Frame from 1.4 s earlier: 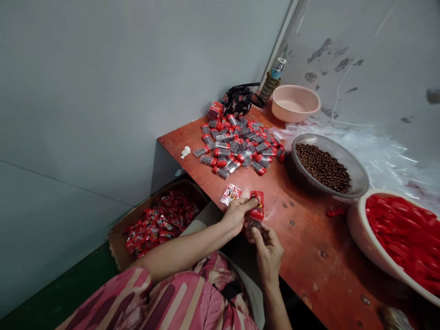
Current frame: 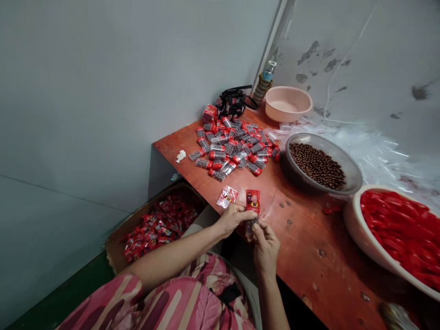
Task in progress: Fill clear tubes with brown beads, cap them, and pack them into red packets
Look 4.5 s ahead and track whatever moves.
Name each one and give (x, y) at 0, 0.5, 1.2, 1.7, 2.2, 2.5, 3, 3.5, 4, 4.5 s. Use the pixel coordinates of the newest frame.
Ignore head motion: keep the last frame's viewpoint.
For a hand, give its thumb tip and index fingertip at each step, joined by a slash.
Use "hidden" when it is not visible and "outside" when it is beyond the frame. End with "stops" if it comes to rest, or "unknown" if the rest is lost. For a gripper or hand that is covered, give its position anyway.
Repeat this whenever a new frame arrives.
red-capped tube of brown beads: (251, 225) (249, 225) (248, 218) (245, 216) (241, 216) (241, 219) (241, 217) hidden hidden hidden
red printed packet: (252, 204) (251, 204) (250, 203) (244, 203) (240, 203) (240, 205) (243, 209) hidden hidden hidden
left hand: (256, 214)/(255, 221) (255, 212)/(255, 217) (247, 206)/(251, 216) (248, 205)/(250, 211) (245, 207)/(245, 212) (246, 210)/(246, 215) (246, 215)/(247, 220) (205, 208)/(205, 198) (229, 199)/(235, 195) (233, 199)/(233, 207)
right hand: (256, 225)/(254, 221) (252, 224)/(251, 220) (253, 221)/(253, 219) (250, 225)/(251, 218) (247, 226)/(249, 222) (247, 227)/(249, 224) (245, 223)/(248, 221) (239, 219)/(240, 217) (241, 214)/(241, 210) (238, 194)/(239, 188)

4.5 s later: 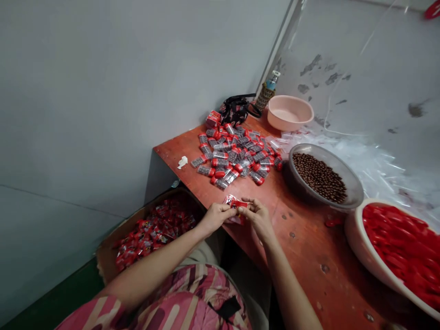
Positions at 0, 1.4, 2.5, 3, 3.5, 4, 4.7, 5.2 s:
red-capped tube of brown beads: hidden (245, 221) (247, 221) (245, 224) (245, 224) (245, 223) (203, 222) hidden
red printed packet: (238, 206) (241, 205) (247, 205) (244, 208) (245, 208) (246, 214) (202, 216) hidden
left hand: (238, 211)/(236, 219) (239, 200)/(238, 203) (252, 216)/(250, 222) (250, 219)/(247, 229) (248, 217)/(246, 224) (248, 222)/(243, 231) (199, 225)/(201, 223) (232, 212)/(235, 203)
right hand: (243, 205)/(243, 199) (245, 229)/(246, 221) (249, 227)/(249, 225) (247, 229)/(246, 227) (245, 230)/(246, 227) (244, 231)/(244, 229) (232, 231)/(235, 227) (242, 232)/(240, 234)

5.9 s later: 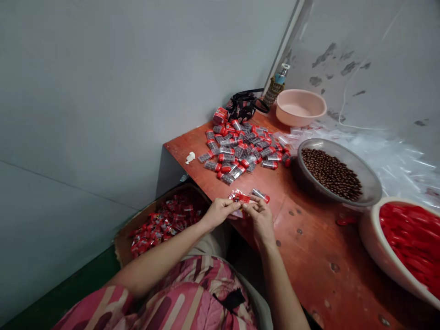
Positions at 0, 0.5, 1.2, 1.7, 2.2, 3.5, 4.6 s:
red-capped tube of brown beads: (261, 196) (266, 202) (255, 218) (255, 221) (256, 221) (247, 217) (249, 219)
red printed packet: (242, 200) (233, 203) (246, 199) (252, 202) (254, 202) (248, 200) (248, 201)
left hand: (240, 205)/(239, 211) (234, 205)/(231, 209) (247, 198)/(246, 202) (256, 206)/(255, 208) (259, 212)/(257, 214) (251, 205)/(250, 212) (255, 211)/(258, 218)
right hand: (246, 205)/(250, 198) (270, 200)/(259, 194) (257, 228)/(258, 223) (256, 226)/(258, 223) (256, 224)/(258, 222) (257, 222)/(258, 216) (254, 226)/(253, 222)

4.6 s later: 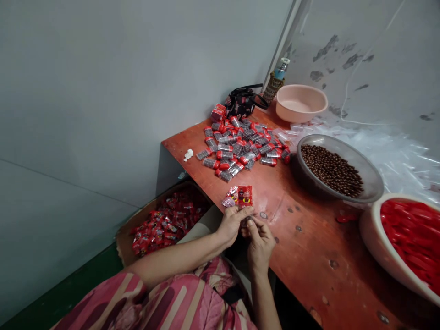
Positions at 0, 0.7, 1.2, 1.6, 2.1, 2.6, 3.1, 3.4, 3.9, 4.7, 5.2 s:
red printed packet: (245, 198) (249, 200) (247, 199) (252, 200) (254, 201) (250, 202) (250, 201) (249, 201) (249, 200) (253, 197) (259, 204)
left hand: (252, 208)/(255, 214) (247, 205)/(249, 213) (247, 208)/(252, 217) (249, 205)/(250, 211) (253, 209)/(253, 217) (249, 213)/(253, 213) (249, 211)/(247, 215) (248, 210)/(246, 213) (248, 212)/(250, 213) (251, 210)/(248, 203) (249, 206)/(251, 208)
right hand: (251, 222)/(250, 219) (253, 223)/(254, 220) (255, 222)/(253, 219) (254, 224)/(249, 218) (256, 224)/(252, 219) (250, 223)/(249, 217) (250, 223)/(250, 217) (250, 222)/(251, 218) (251, 220)/(254, 215) (252, 221)/(259, 210) (255, 221)/(256, 214)

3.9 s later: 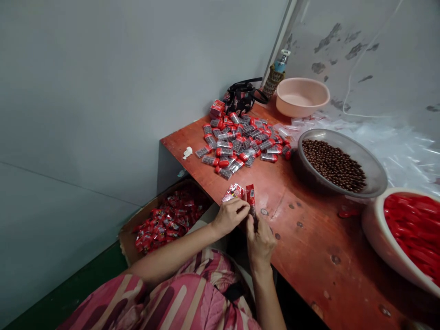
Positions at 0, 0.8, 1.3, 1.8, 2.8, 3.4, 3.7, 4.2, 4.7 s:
red-capped tube of brown beads: (252, 212) (251, 208) (252, 215) (252, 215) (251, 219) (247, 221) (254, 217) (254, 217) (262, 220)
red printed packet: (250, 197) (254, 194) (260, 200) (260, 202) (252, 201) (245, 202) (255, 201) (255, 204) (261, 202)
left hand: (249, 209)/(251, 210) (251, 207)/(249, 199) (250, 203)/(252, 205) (249, 202)/(250, 207) (255, 210)/(253, 221) (252, 208)/(252, 216) (250, 204)/(253, 211) (253, 199)/(250, 207) (262, 207)/(261, 205)
right hand: (252, 217)/(255, 212) (253, 218)/(260, 207) (256, 218)/(258, 210) (256, 220)/(258, 211) (258, 219)/(258, 216) (254, 218)/(255, 216) (260, 218)/(260, 215) (257, 219)/(259, 210) (266, 219)/(264, 211)

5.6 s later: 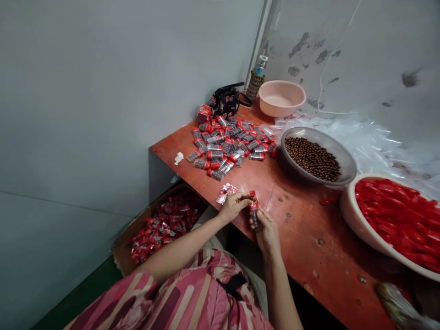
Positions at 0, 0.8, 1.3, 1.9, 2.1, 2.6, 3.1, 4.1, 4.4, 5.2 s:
red-capped tube of brown beads: (254, 213) (251, 213) (251, 214) (251, 214) (248, 209) (189, 142) (183, 141) stops
red printed packet: (252, 198) (252, 198) (249, 197) (249, 197) (247, 194) (184, 133) (175, 137) stops
left hand: (251, 200)/(251, 199) (252, 201)/(253, 207) (251, 201)/(252, 206) (253, 202)/(253, 208) (249, 201)/(251, 205) (180, 137)/(187, 140) (227, 200)/(229, 189) (227, 197)/(229, 192) (228, 196)/(231, 190) (230, 197)/(234, 191)
right hand: (257, 212)/(254, 208) (256, 212)/(258, 208) (256, 214)/(256, 210) (255, 216)/(256, 211) (253, 216)/(254, 211) (247, 216)/(248, 211) (244, 215)/(245, 212) (240, 205)/(241, 198) (239, 196)/(242, 188) (236, 188)/(241, 179)

